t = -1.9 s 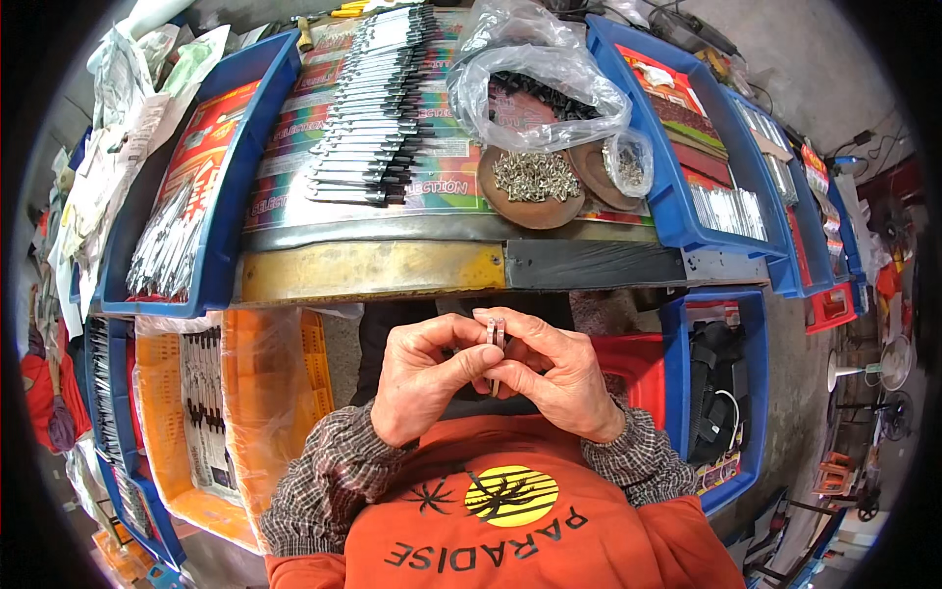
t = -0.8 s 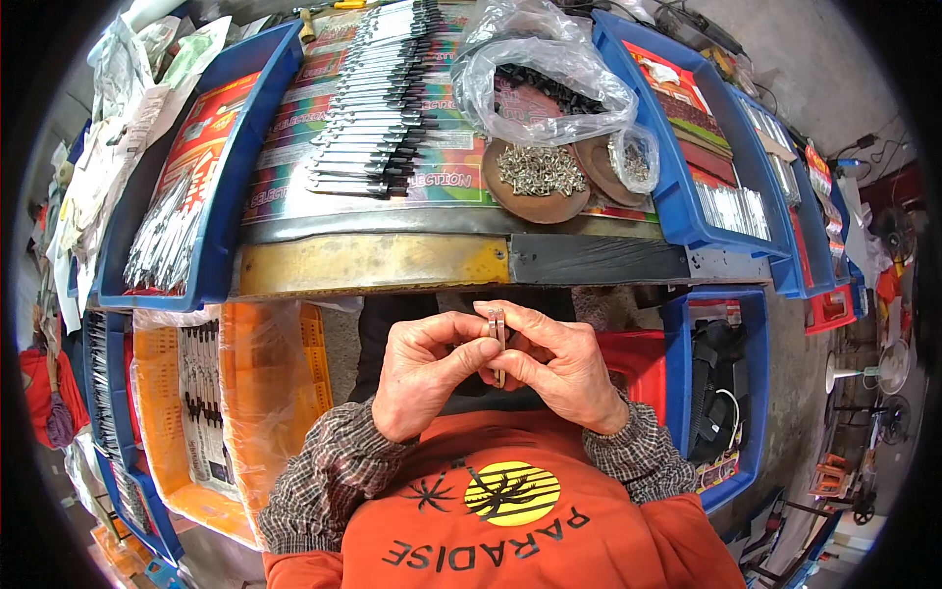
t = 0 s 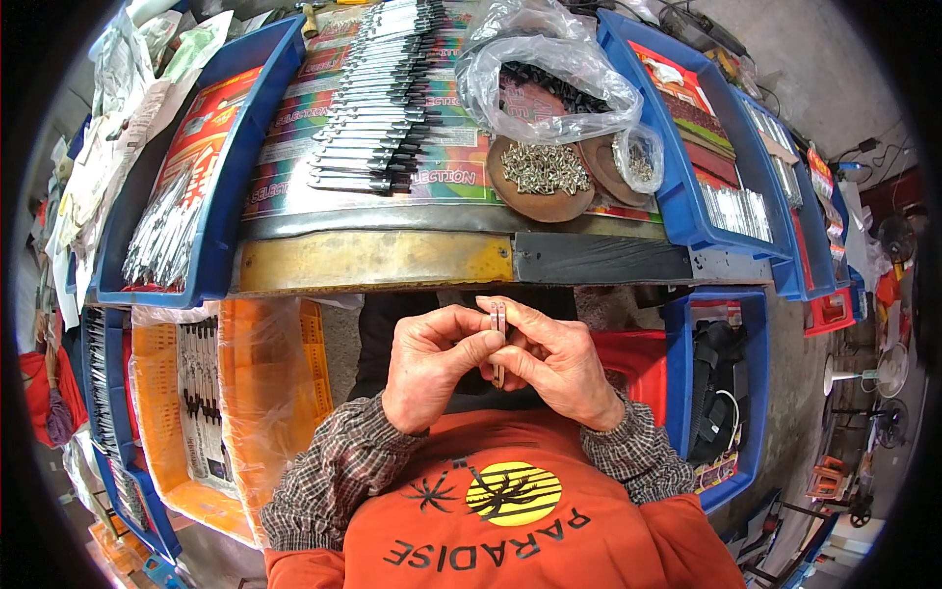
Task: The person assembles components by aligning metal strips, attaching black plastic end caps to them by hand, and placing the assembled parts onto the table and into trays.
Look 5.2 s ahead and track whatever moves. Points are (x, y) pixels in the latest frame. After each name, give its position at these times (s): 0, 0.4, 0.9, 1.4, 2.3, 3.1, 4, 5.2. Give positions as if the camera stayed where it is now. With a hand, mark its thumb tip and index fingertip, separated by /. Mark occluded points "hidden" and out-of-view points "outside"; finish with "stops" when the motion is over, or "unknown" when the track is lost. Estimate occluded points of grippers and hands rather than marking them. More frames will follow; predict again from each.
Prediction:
pair of silver metal strips: (499, 342) (499, 340) (505, 372) (511, 355) (510, 330) (479, 311) (470, 323) (495, 357)
black plastic end cap: hidden hidden hidden hidden hidden hidden (553, 108) (542, 329)
left hand: (495, 336)/(500, 331) (498, 334)/(503, 332) (512, 369)/(509, 362) (501, 364)/(501, 354) (506, 346)/(504, 329) (468, 322)/(467, 308) (454, 338)/(455, 324) (480, 364)/(489, 352)
right hand: (495, 354)/(482, 295) (495, 353)/(486, 292) (520, 355)/(516, 341) (529, 350)/(525, 329) (517, 337)/(515, 318) (570, 98)/(575, 96) (567, 119)/(570, 112) (538, 336)/(534, 317)

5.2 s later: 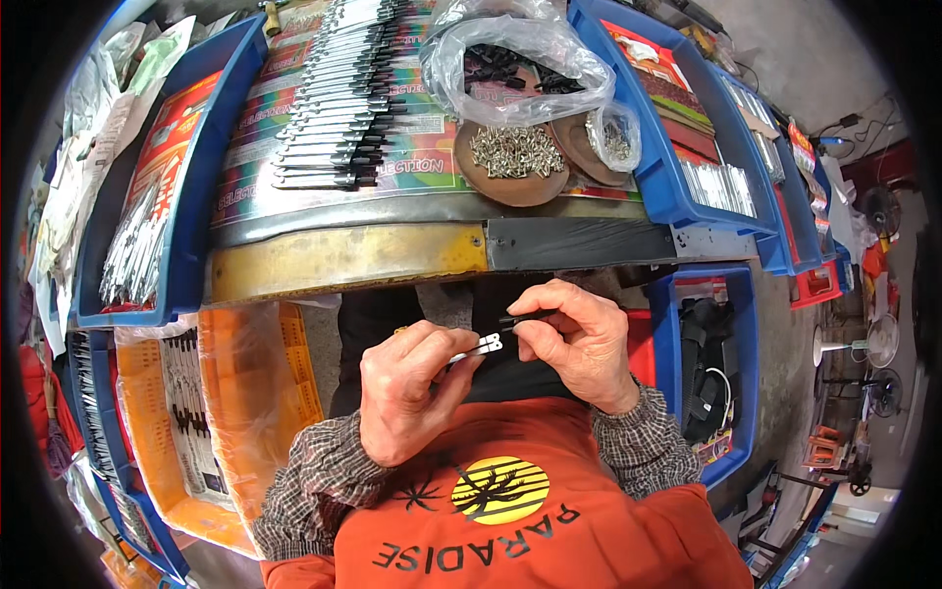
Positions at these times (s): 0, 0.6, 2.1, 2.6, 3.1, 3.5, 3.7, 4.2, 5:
pair of silver metal strips: (474, 350) (479, 350) (479, 366) (471, 380) hidden hidden hidden hidden hidden
black plastic end cap: (521, 318) (503, 335) (495, 362) (495, 375) (494, 381) (494, 383) (493, 379) (493, 372) (486, 345)
left hand: (460, 358)/(467, 346) (467, 361)/(469, 346) (467, 377)/(473, 364) (470, 388)/(470, 375) (476, 393)/(476, 379) (475, 394)/(475, 379) (477, 392)/(475, 379) (473, 384)/(474, 370) (461, 359)/(465, 345)
right hand: (517, 326)/(512, 307) (508, 332)/(503, 322) (490, 366)/(486, 347) (495, 384)/(486, 363) (494, 387)/(489, 373) (494, 390)/(489, 378) (494, 383)/(491, 370) (493, 380)/(488, 362) (554, 280)/(554, 261)

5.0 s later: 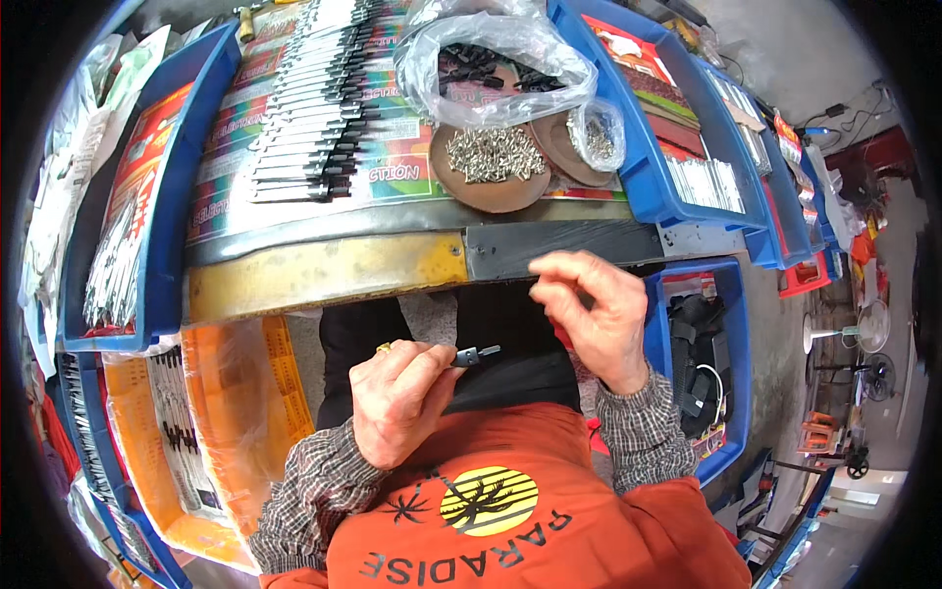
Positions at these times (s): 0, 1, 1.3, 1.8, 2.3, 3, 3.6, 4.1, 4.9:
black plastic end cap: (471, 355) (452, 337) (453, 344) (462, 357) (463, 357) (468, 360) (474, 353) (475, 352) (465, 359)
small silver rivet: hidden hidden (513, 215) (465, 349) hidden hidden hidden hidden hidden
left hand: (447, 370)/(450, 356) (430, 351)/(430, 338) (432, 358)/(432, 346) (446, 375)/(444, 357) (449, 373)/(450, 354) stops
right hand: (540, 286)/(538, 267) (522, 214)/(527, 195) (522, 215)/(525, 206) (478, 347)/(476, 338) (488, 355)/(477, 338) (479, 363)/(477, 347) (468, 357)/(459, 352) (470, 359)/(459, 350) (467, 350)/(459, 352)

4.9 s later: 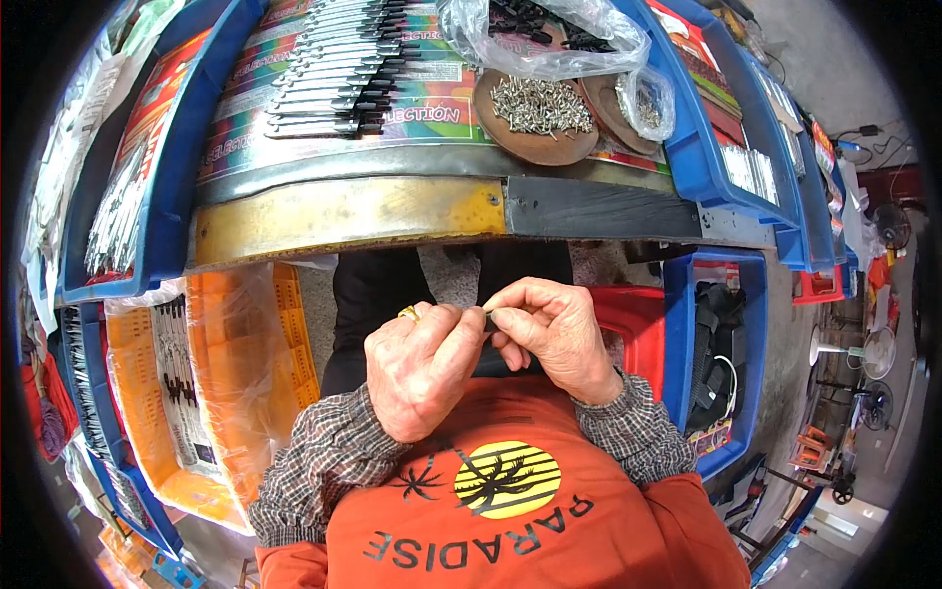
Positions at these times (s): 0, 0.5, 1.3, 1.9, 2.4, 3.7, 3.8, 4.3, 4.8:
black plastic end cap: (490, 321) (488, 315) (491, 300) (496, 274) (471, 274) (485, 301) (486, 300) (486, 296) (487, 288)
left hand: (463, 337)/(478, 314) (462, 331)/(473, 305) (469, 316)/(479, 292) (466, 294)/(473, 274) (445, 292)/(450, 274) (469, 321)/(471, 298) (469, 321)/(470, 298) (460, 318)/(466, 294) (462, 313)/(467, 286)
right hand: (493, 311)/(483, 313) (488, 306)/(480, 305) (496, 287)/(486, 287) (568, 189)/(570, 168) (551, 176)/(571, 140) (505, 304)/(511, 291) (505, 305)/(513, 293) (496, 307)/(505, 297) (490, 300)/(499, 292)

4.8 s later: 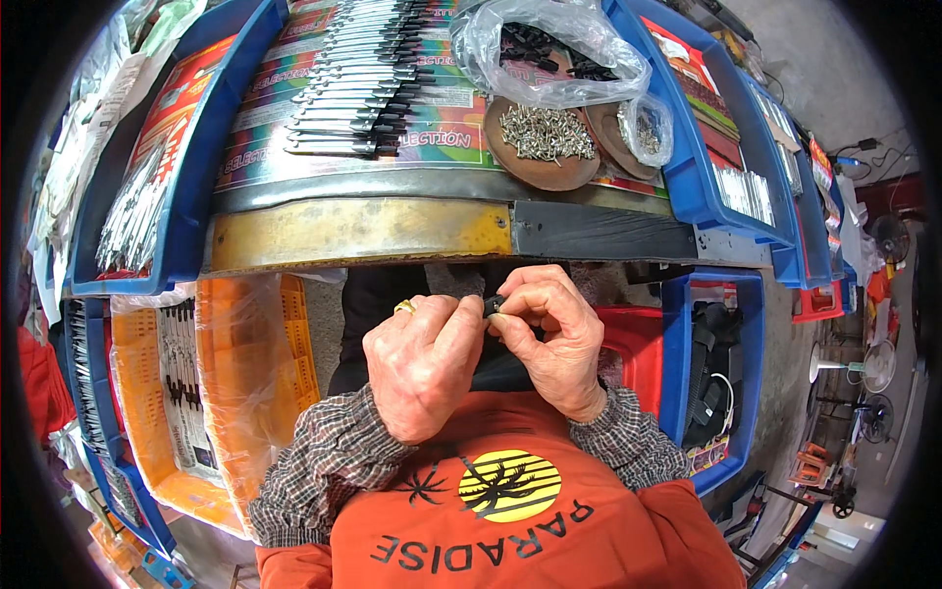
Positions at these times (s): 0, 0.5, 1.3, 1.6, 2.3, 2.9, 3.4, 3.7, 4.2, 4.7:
black plastic end cap: (493, 305) (498, 307) (493, 319) (489, 321) (488, 313) (483, 304) (484, 306) (484, 311) (481, 308) (420, 186)
left hand: (468, 328)/(475, 302) (466, 328)/(474, 306) (468, 335)/(475, 316) (469, 335)/(477, 316) (470, 329)/(478, 310) (468, 318)/(473, 298) (470, 317)/(476, 299) (466, 320)/(472, 306) (467, 323)/(474, 306) (401, 202)/(399, 178)
right hand: (496, 316)/(504, 309) (491, 325)/(496, 284) (510, 311)/(498, 305) (490, 311)/(494, 309) (491, 305)/(498, 303) (487, 296)/(489, 287) (486, 296)/(490, 289) (497, 299)/(486, 296) (485, 299)/(484, 297) (525, 271)/(527, 241)

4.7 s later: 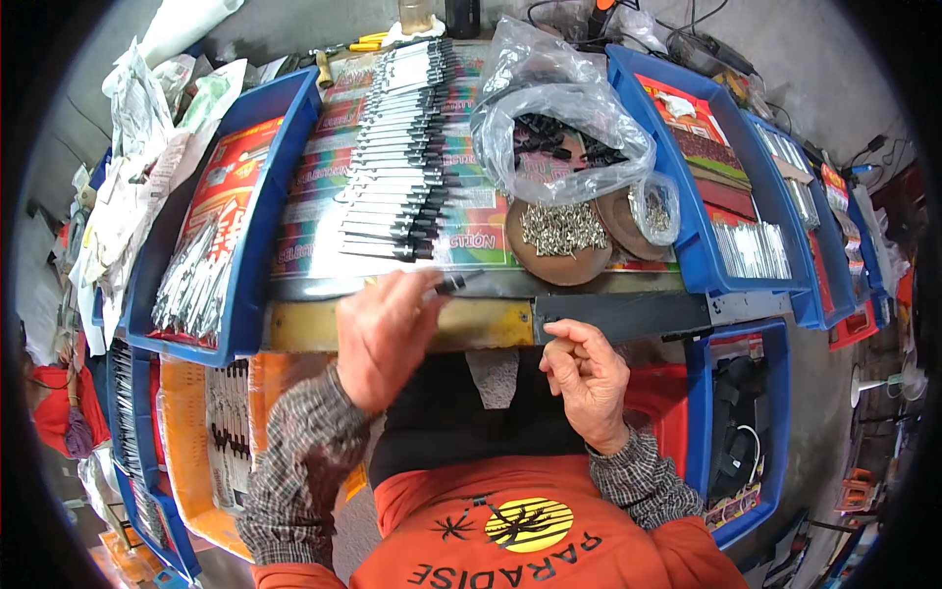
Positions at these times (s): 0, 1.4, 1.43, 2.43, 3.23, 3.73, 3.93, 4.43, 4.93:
pair of silver metal strips: (427, 293) (411, 87) (409, 87) hidden hidden hidden hidden hidden hidden
black plastic end cap: (452, 284) (433, 89) (431, 89) hidden hidden hidden hidden hidden hidden
shaped silver metal strip: hidden hidden hidden hidden hidden hidden (202, 247) (289, 282) (387, 318)
left hand: (436, 297)/(433, 279) (410, 93)/(422, 84) (409, 93)/(421, 84) (219, 271)/(225, 249) (188, 277)/(195, 257) (174, 256)/(174, 234) (192, 266)/(189, 239) (289, 293)/(290, 269) (381, 337)/(382, 318)
right hand: (547, 353)/(548, 326) (547, 369)/(544, 346) (547, 368)/(543, 345) (562, 342)/(558, 331) (686, 301)/(690, 291) (759, 230)/(753, 222) (756, 230)/(749, 218) (745, 233)/(748, 214) (757, 228)/(763, 227)

